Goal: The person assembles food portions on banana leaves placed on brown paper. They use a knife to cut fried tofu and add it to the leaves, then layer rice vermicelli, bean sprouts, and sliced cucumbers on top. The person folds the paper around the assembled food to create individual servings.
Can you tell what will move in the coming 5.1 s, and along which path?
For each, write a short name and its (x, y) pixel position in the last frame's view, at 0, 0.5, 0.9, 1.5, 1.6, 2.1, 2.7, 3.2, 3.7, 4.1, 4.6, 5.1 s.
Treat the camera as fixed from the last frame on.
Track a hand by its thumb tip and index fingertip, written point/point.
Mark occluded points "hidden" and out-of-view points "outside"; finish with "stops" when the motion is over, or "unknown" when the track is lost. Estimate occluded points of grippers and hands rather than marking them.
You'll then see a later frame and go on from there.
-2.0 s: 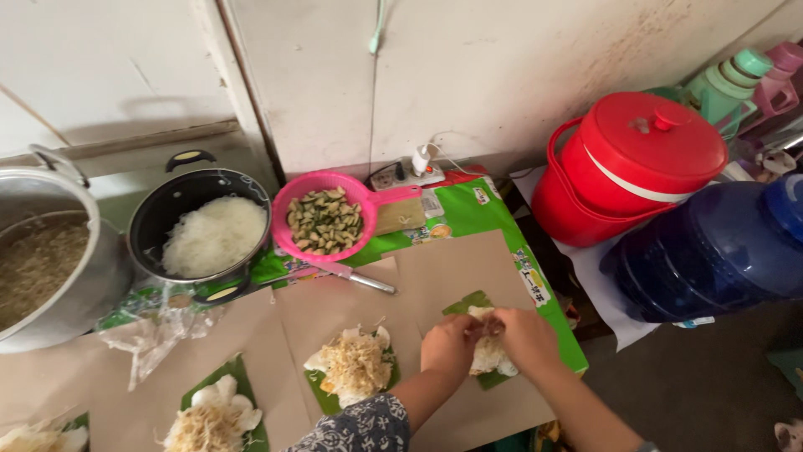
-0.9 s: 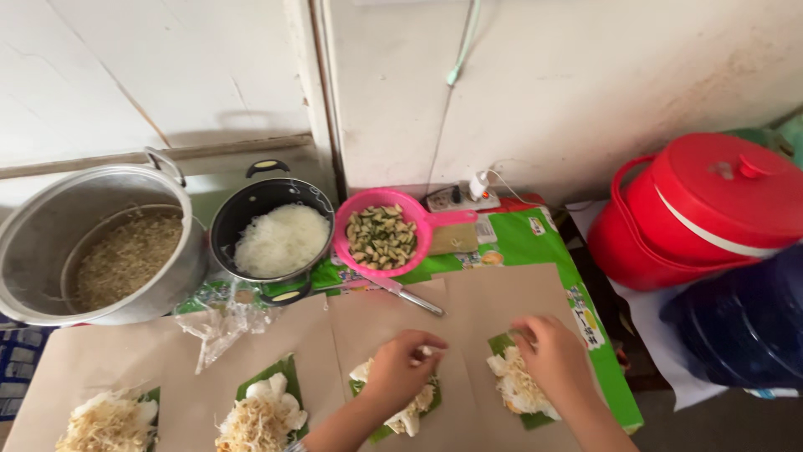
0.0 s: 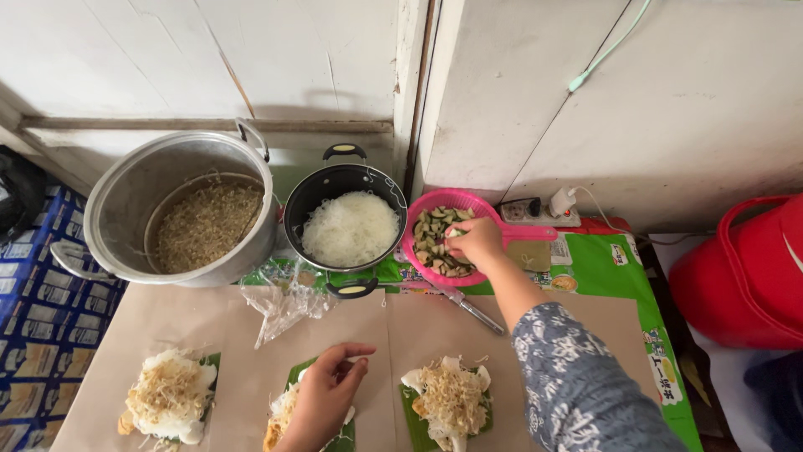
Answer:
handful of cucumber pieces: (454, 236) (247, 349) (153, 376) (135, 390) (142, 392) (152, 395) stops
handful of cucumber pieces: hidden hidden hidden hidden hidden hidden (457, 246) (384, 316) (304, 405) (306, 408) (300, 413) (300, 413)
handful of cucumber pieces: hidden hidden hidden hidden hidden hidden hidden hidden hidden hidden (453, 245) (458, 261)
left hand: (365, 366)/(371, 354) (224, 420)/(136, 382) (149, 428)/(140, 405) (133, 390)/(137, 378) (136, 357)/(138, 349) (195, 334)/(192, 323) (306, 422)/(305, 418) (277, 415)/(273, 394) (303, 421)/(299, 393) (304, 412)/(298, 390) (285, 410)/(281, 384) (361, 420)/(359, 394)
right hand: (446, 242)/(445, 232) (247, 361)/(244, 356) (178, 387)/(163, 382) (181, 379)/(174, 369) (182, 378)/(184, 368) (413, 257)/(412, 248) (453, 260)/(454, 240) (392, 320)/(387, 304) (320, 404)/(306, 383) (327, 385)/(322, 374) (451, 254)/(453, 220) (456, 256)/(454, 252)

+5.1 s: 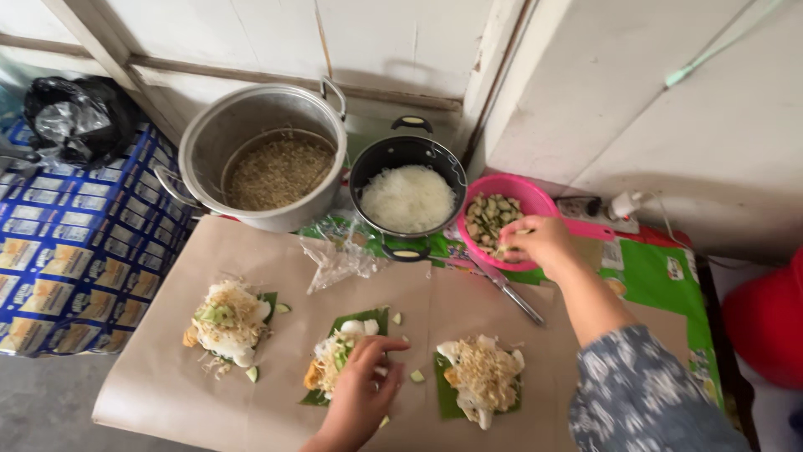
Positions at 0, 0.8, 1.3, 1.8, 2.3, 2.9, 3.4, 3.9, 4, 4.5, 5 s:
handful of cucumber pieces: (508, 245) (490, 374) (497, 377) stops
handful of cucumber pieces: hidden hidden hidden (492, 224) (541, 232) (648, 421) (657, 437) (652, 432) stops
left hand: (401, 371)/(402, 347) (487, 386)/(479, 354) (486, 365)/(486, 360) (424, 363)/(426, 338) (462, 367)/(467, 355) (631, 430)/(629, 401) (636, 419)/(633, 409) (591, 450)/(576, 425) outside/(566, 438) (637, 451)/(628, 438) outside/(597, 443)
right hand: (506, 240)/(504, 236) (499, 375)/(496, 357) (500, 361)/(502, 353) (488, 234)/(481, 221) (533, 241)/(527, 233) (641, 441)/(629, 412) (658, 430)/(653, 416) (595, 351)/(608, 344) (586, 350)/(601, 341) (657, 424)/(662, 425) (644, 374)/(679, 339)

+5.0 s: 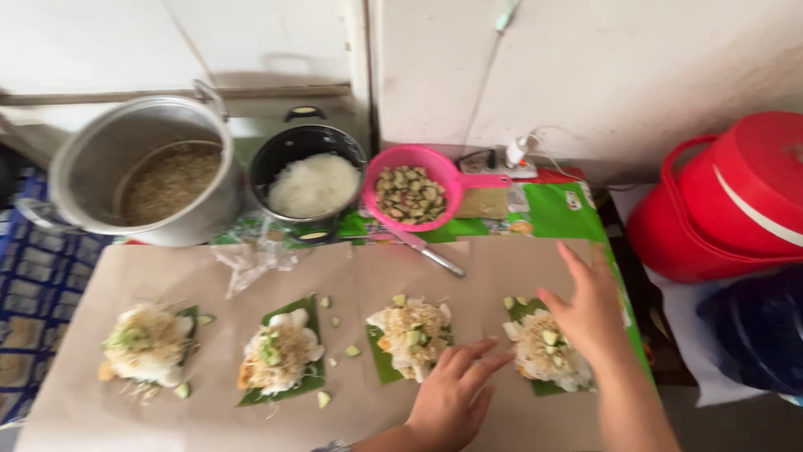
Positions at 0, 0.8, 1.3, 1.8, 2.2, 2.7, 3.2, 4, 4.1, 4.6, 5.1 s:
brown paper with food portion on banana leaf: (147, 345) (147, 345) (147, 345) (147, 345) (147, 345) (147, 345) (147, 345) (169, 345) (169, 344) (147, 350) (190, 345)
left hand: (484, 392)/(503, 357) (315, 397)/(309, 381) (271, 329)/(265, 316) (344, 292)/(349, 290) (319, 284)/(318, 272) (276, 358)/(274, 344) (101, 358)/(73, 339) (95, 382)/(92, 372) (91, 388)/(99, 384) (58, 402)/(72, 426) (118, 373)/(141, 371)
right hand: (539, 290)/(557, 250) (324, 351)/(333, 339) (340, 315)/(342, 306) (427, 313)/(428, 309) (348, 356)/(351, 345) (337, 344)/(343, 342) (263, 344)/(267, 334) outside outside outside (124, 443)/(138, 440)

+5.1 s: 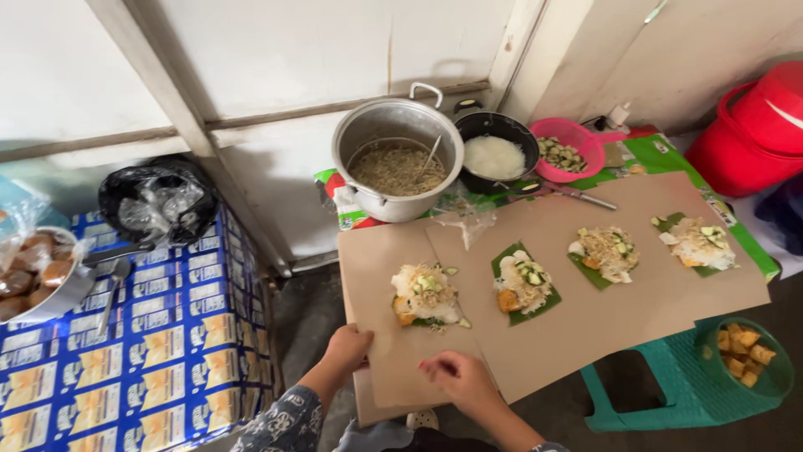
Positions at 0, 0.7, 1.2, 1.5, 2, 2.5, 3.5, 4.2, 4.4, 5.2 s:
brown paper with food portion on banana leaf: (424, 296) (429, 291) (417, 293) (409, 297) (411, 302) (413, 300) (294, 343) (171, 358) (175, 357) (166, 354)
left hand: (375, 329)/(378, 331) (377, 309)/(387, 316) (354, 317)/(368, 319) (344, 319)/(361, 320) (335, 300)/(372, 317) (358, 305)/(369, 304) (228, 365)/(238, 354) (108, 382)/(126, 373) (107, 382)/(128, 374) (377, 323)/(378, 315)
right hand: (430, 367)/(433, 366) (453, 379)/(458, 375) (476, 384)/(477, 402) (471, 384)/(478, 378) (489, 314)/(467, 325) (456, 303)/(458, 301) (340, 339)/(342, 340) (213, 356)/(217, 350) (224, 358)/(234, 344) (442, 312)/(439, 305)

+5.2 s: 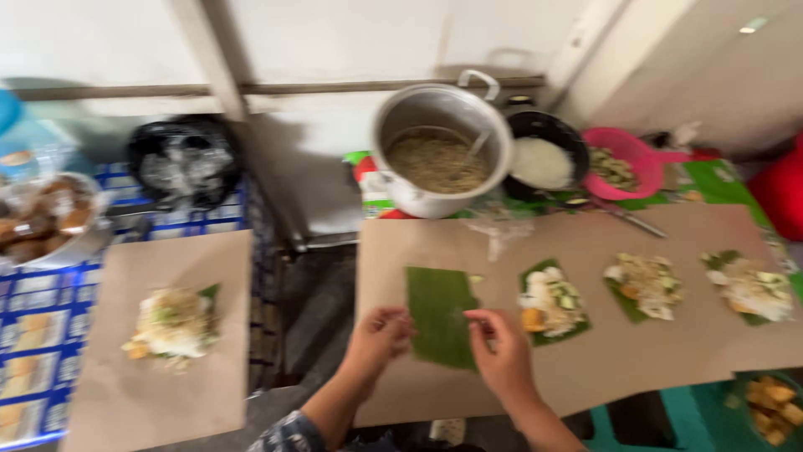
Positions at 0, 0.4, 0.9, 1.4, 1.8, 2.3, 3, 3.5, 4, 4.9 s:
brown paper with food portion on banana leaf: (551, 303) (550, 297) (548, 304) (548, 303) (558, 309) (441, 326) outside (23, 373) (9, 372) (9, 372)
crumpled clear plastic bag: (499, 231) (499, 231) (499, 231) (499, 231) (499, 231) (499, 231) (499, 231) (499, 231) (107, 263) (167, 146)
left hand: (401, 322)/(402, 312) (500, 346)/(469, 346) (498, 312)/(473, 313) (495, 304)/(497, 300) (509, 305)/(515, 302) (382, 313)/(391, 303) outside (3, 369)/(15, 362) outside (237, 335)/(242, 309)
right hand: (474, 325)/(472, 316) (624, 340)/(629, 333) (597, 321)/(608, 330) (592, 300)/(586, 301) (607, 316)/(599, 307) (503, 337)/(500, 324) (104, 382)/(106, 367) (109, 378)/(133, 350) (114, 253)/(143, 242) (317, 282)/(314, 263)

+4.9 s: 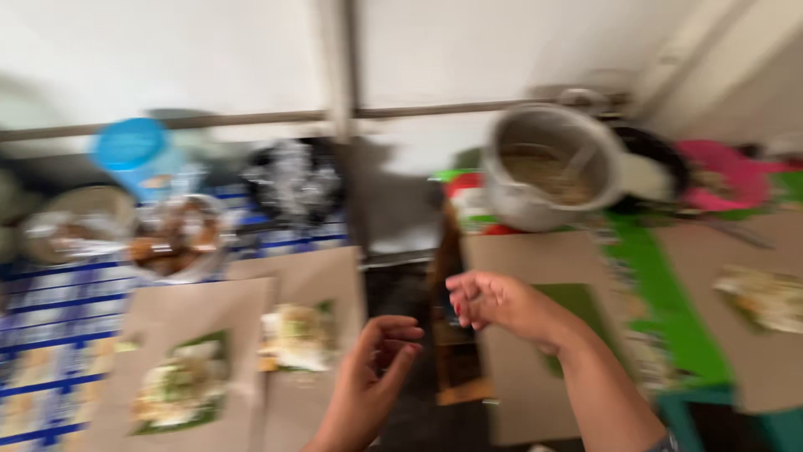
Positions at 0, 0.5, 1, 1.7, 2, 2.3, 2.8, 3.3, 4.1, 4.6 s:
brown paper with food portion on banana leaf: (763, 299) (763, 299) (730, 315) (751, 320) (746, 323) (737, 321) (726, 375) (632, 437) (44, 450) (37, 370)
left hand: (409, 352)/(410, 329) (672, 350)/(652, 334) (658, 341)/(629, 337) (693, 385)/(646, 363) (668, 336)/(641, 334) (654, 326)/(630, 324) (642, 356)/(632, 347) (553, 396)/(547, 377) outside/(7, 426) (11, 370)/(28, 360)
right hand: (468, 306)/(454, 289) (770, 350)/(773, 347) (756, 327)/(765, 333) (766, 385)/(790, 365) (777, 337)/(762, 343) (763, 335)/(750, 335) (743, 394)/(720, 389) (669, 443)/(645, 433) (142, 421)/(138, 429) (104, 376)/(113, 384)

